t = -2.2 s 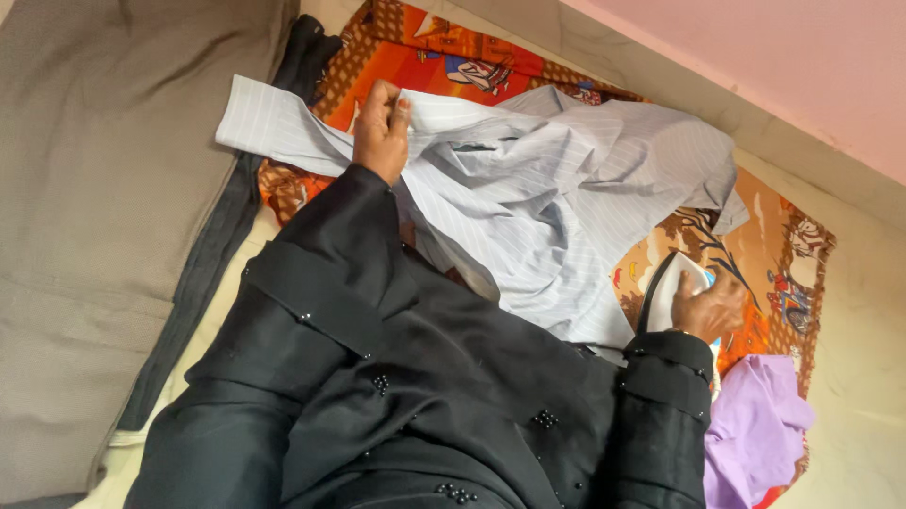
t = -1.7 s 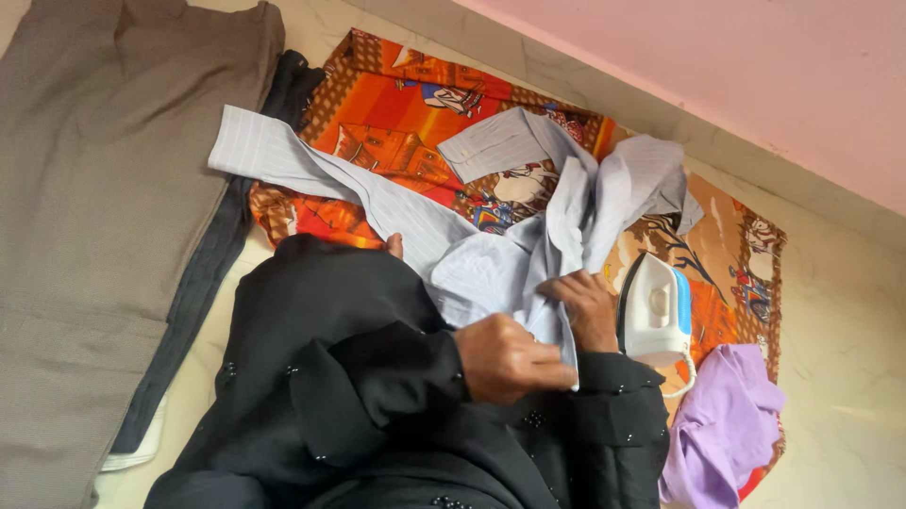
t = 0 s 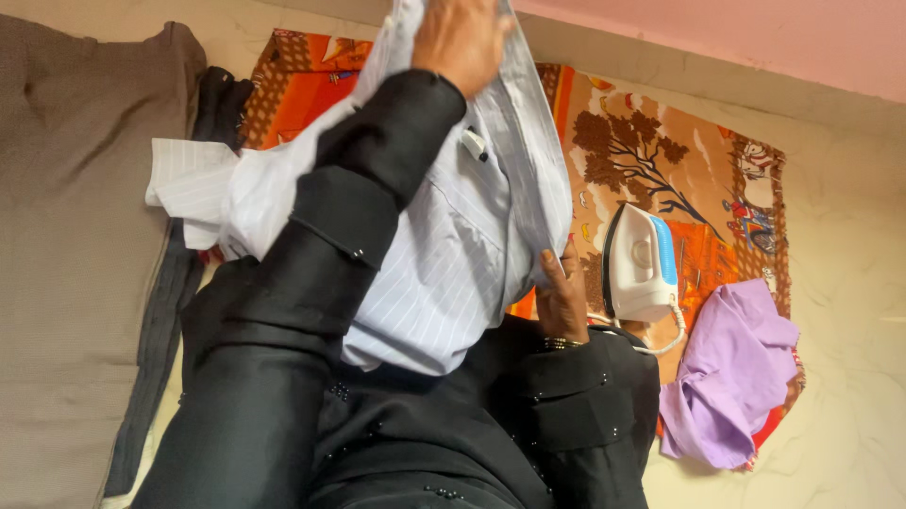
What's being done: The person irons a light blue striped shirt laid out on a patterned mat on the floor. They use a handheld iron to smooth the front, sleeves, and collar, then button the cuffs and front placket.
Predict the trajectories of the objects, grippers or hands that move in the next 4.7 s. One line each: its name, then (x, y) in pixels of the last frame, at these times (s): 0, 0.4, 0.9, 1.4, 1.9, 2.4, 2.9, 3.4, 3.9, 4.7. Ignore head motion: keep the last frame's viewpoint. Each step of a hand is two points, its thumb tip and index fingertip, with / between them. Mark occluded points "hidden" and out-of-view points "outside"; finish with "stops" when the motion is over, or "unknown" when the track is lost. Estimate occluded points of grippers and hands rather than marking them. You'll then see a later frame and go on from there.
light blue striped shirt: (432, 219) (397, 233) (371, 246) (371, 239) (351, 202) (325, 186) (327, 192) (332, 200) (352, 209) (361, 215)
white and blue iron: (641, 263) (641, 263) (635, 262) (599, 218) (482, 196) (461, 145) (458, 139) (491, 204) (473, 180) (457, 157)
right hand: (543, 255)/(545, 229) (528, 260)/(540, 271) (637, 267)/(675, 261) (603, 230)/(629, 219) (498, 203)/(512, 179) (484, 148)/(495, 114) (485, 145)/(494, 115) (522, 217)/(534, 183) (509, 191)/(520, 157) (501, 171)/(514, 132)

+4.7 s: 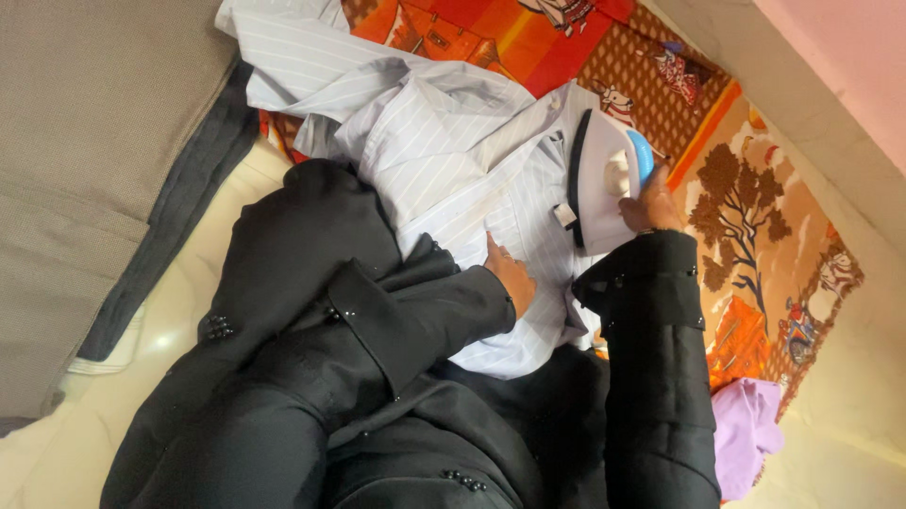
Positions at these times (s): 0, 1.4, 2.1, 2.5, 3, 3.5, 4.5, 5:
light blue striped shirt: (460, 184) (475, 187) (486, 184) (486, 184) (474, 185) (479, 203) (518, 243) (524, 237)
white and blue iron: (610, 180) (717, 391) (738, 447) stops
left hand: (520, 295)/(526, 279) (523, 287)/(528, 276) (523, 295)/(532, 287) (532, 292)/(546, 283) (554, 285)/(590, 274) (579, 275)/(591, 253) (538, 246)/(544, 212) (541, 165)/(553, 113)
right hand: (624, 204)/(660, 169) (691, 393)/(732, 406) (626, 283)/(646, 276) (607, 285)/(628, 274) (606, 306)/(604, 291) (649, 306)/(673, 283) (751, 338)/(759, 323) (707, 324)/(730, 306)

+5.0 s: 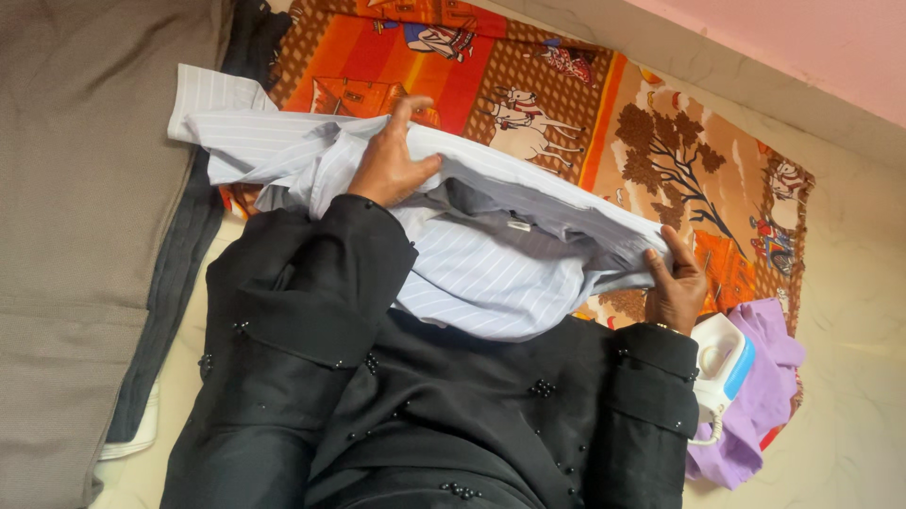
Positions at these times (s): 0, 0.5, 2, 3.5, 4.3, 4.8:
light blue striped shirt: (453, 226) (451, 220) (402, 200) stops
left hand: (436, 160)/(431, 116) (435, 185)/(440, 158) (515, 232)/(518, 216) (496, 231)/(507, 228) (502, 237)/(526, 198) (504, 237)/(524, 174)
right hand: (649, 254)/(665, 232) (637, 253)/(645, 243) (524, 240)/(525, 237) (514, 246)/(515, 240) (530, 239)/(524, 237) (533, 240)/(528, 233)

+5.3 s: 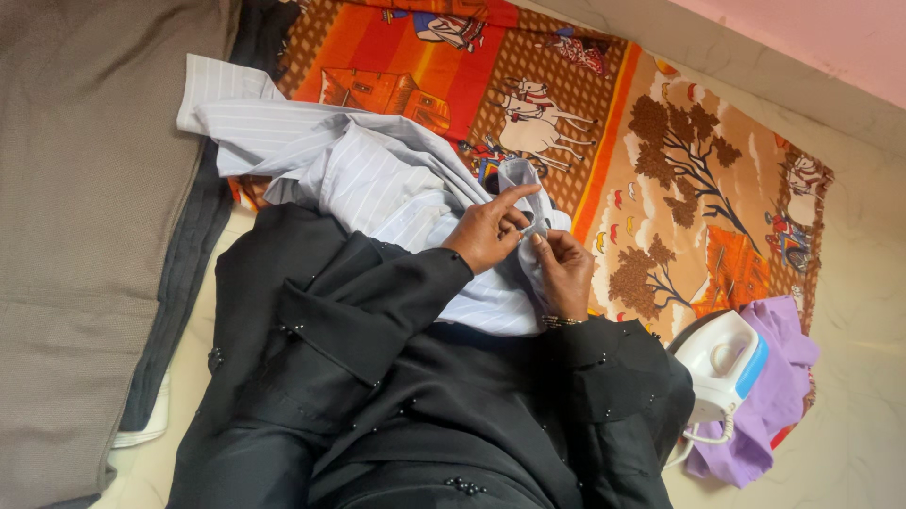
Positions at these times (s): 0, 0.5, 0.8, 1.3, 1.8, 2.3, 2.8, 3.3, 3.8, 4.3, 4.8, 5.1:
left hand: (517, 233)/(537, 183) (515, 216)/(516, 211) (516, 219)/(521, 192) (490, 245)/(508, 206) (491, 224)/(507, 196) (507, 230)/(521, 201) (522, 241)/(516, 234) (524, 243)/(517, 240) (524, 243)/(525, 237) (522, 243)/(528, 241) (518, 241)/(523, 232) (518, 241)/(522, 232)
right hand: (538, 237)/(535, 233) (526, 247)/(528, 238) (531, 246)/(533, 248) (537, 241)/(533, 245) (544, 256)/(549, 256) (536, 250)/(533, 247) (527, 252)/(526, 249) (527, 250)/(528, 251) (530, 248)/(530, 248) stops

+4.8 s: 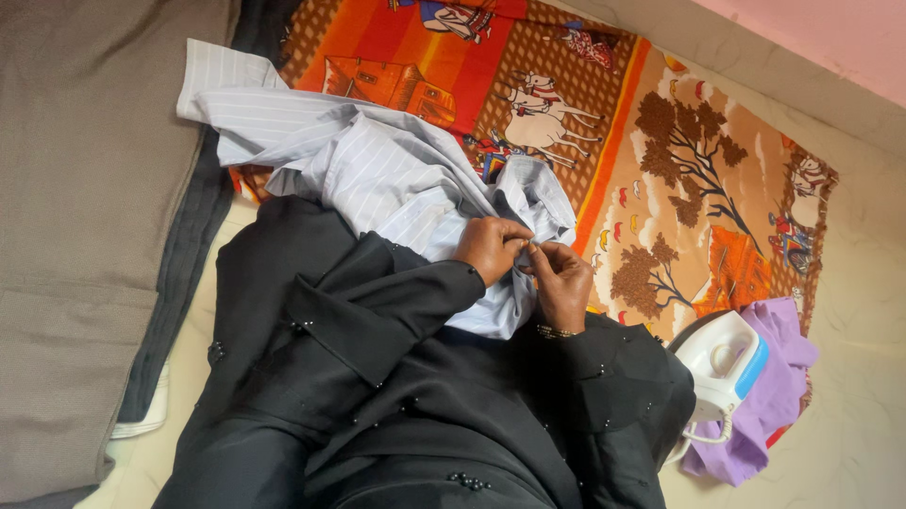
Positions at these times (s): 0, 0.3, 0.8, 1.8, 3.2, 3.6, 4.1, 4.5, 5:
light blue striped shirt: (418, 191) (417, 192) (416, 189) (417, 190) (410, 192) (436, 196) (440, 202) (437, 201) (464, 216)
left hand: (523, 241)/(529, 233) (524, 241)/(528, 233) (526, 239)/(526, 235) (522, 236)/(522, 230) (500, 184)/(503, 158) (487, 229)/(479, 182) (488, 185)/(489, 182) (468, 200)/(471, 198) (495, 138)/(488, 137)
right hand: (532, 249)/(531, 248) (532, 248)/(529, 245) (537, 247)/(531, 247) (527, 248)/(532, 244) (558, 242)/(563, 240) (643, 232)/(635, 232) (613, 261)/(605, 258) (585, 281)/(583, 265) (597, 266)/(590, 269)

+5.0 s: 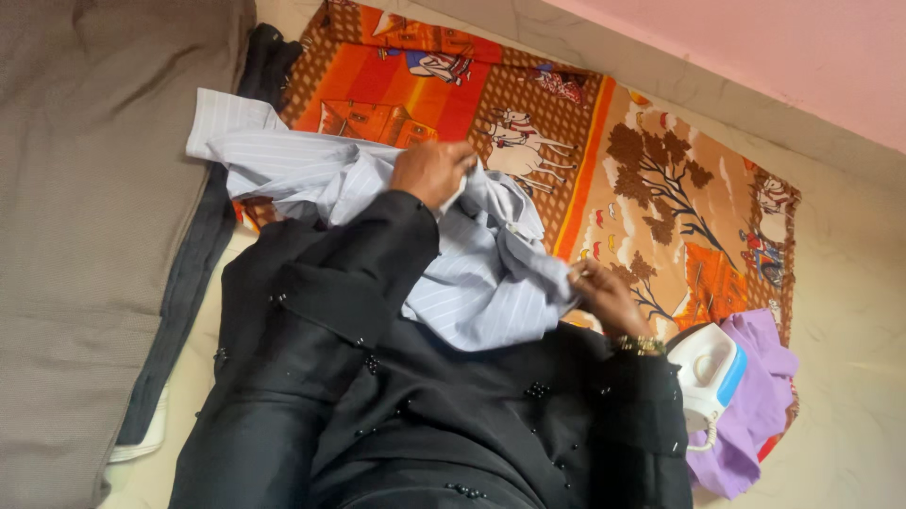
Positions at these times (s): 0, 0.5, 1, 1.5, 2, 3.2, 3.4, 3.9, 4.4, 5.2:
light blue striped shirt: (453, 233) (486, 169) (468, 210) (471, 211) (465, 200) (455, 196) (456, 204) (455, 208) (454, 220) (456, 224)
left hand: (474, 162)/(469, 162) (519, 211)/(503, 215) (507, 305)/(494, 297) (504, 276)/(502, 280) (487, 272)/(488, 274) (499, 204)/(498, 222) (457, 160)/(468, 166) (488, 222)/(476, 215) (485, 293)/(490, 285) (497, 342)/(495, 339)
right hand: (578, 273)/(572, 277) (624, 206)/(647, 204) (529, 277)/(541, 269) (543, 279)/(543, 270) (536, 269)/(539, 270) (521, 269)/(532, 262) (576, 271)/(580, 256) (580, 294)/(588, 275) (586, 304)/(602, 307) (502, 288)/(498, 270)

